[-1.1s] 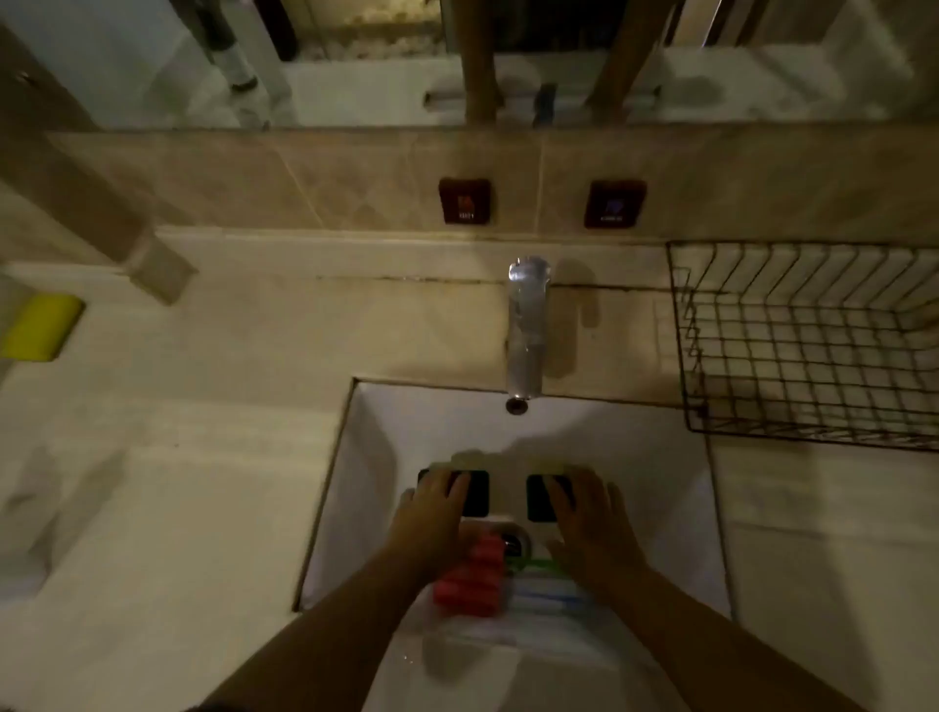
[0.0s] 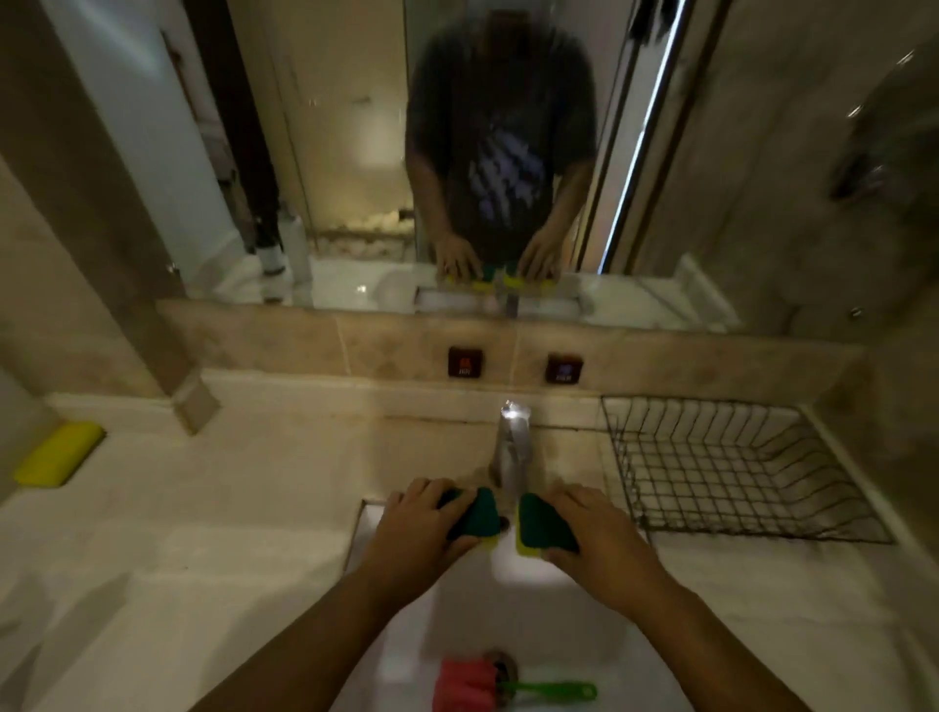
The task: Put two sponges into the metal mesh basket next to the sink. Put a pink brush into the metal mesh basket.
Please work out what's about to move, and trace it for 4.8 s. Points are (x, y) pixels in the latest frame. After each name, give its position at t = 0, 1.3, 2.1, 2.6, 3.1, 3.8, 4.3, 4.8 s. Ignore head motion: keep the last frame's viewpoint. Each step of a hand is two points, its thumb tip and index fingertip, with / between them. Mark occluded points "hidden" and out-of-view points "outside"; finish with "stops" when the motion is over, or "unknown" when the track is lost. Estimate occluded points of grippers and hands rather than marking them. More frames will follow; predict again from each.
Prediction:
green and yellow sponge: (469, 515) (678, 451) (659, 444) (645, 446) stops
green and yellow sponge: (546, 526) (710, 462) (690, 449) (705, 451) stops
pink brush with green handle: (499, 686) (499, 686) (499, 686) (499, 686) (499, 686) (499, 686) (518, 700) (513, 586)
pink brush with blue handle: outside outside outside outside outside outside outside (496, 638)
left hand: (476, 533)/(472, 482) (677, 462)/(675, 427) (649, 457)/(657, 424) (640, 458)/(650, 440) (515, 521)/(532, 466) (493, 704)/(491, 676) outside/(501, 700) (515, 635)/(511, 637)
right hand: (537, 551)/(533, 493) (712, 476)/(700, 437) (692, 457)/(685, 424) (678, 471)/(671, 468) (558, 506)/(553, 480) (518, 674)/(518, 658) (544, 702)/(539, 695) (560, 604)/(555, 605)

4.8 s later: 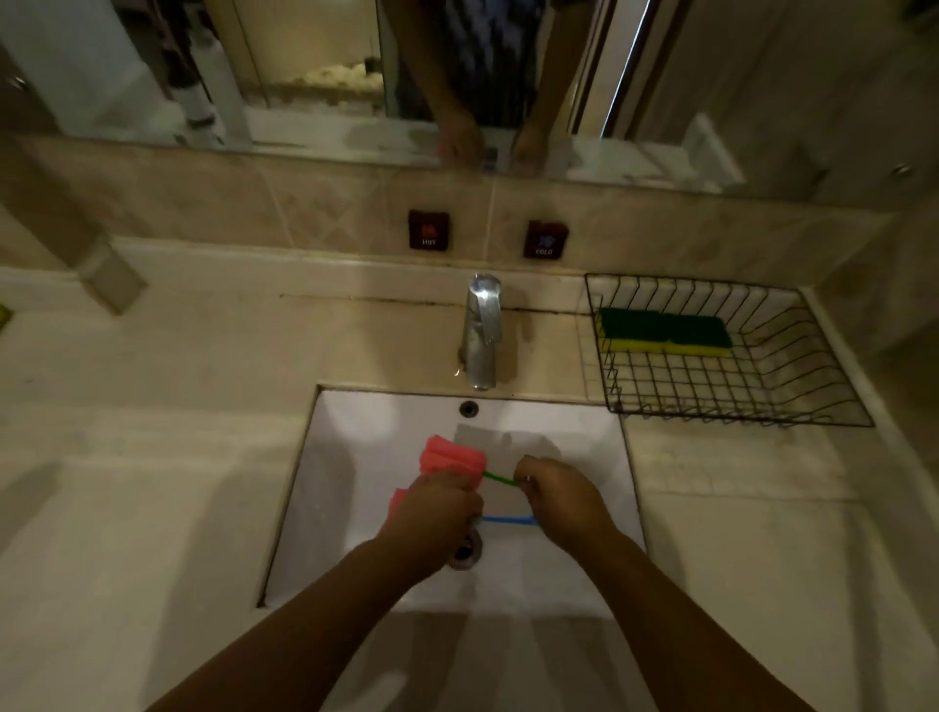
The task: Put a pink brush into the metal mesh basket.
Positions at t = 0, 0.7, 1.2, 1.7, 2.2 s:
pink brush with green handle: (477, 468) (637, 349) (695, 336) (662, 355) (670, 349)
pink brush with blue handle: (458, 515) (615, 407) (684, 383) (664, 394) (669, 396)
left hand: (476, 513)/(473, 515) (640, 399)/(631, 405) (693, 375)/(683, 380) (673, 391)/(670, 395) (672, 388)/(673, 393)
right hand: (525, 485)/(520, 485) (661, 368)/(672, 380) (720, 358)/(709, 353) (679, 369)/(670, 363) (693, 357)/(675, 350)

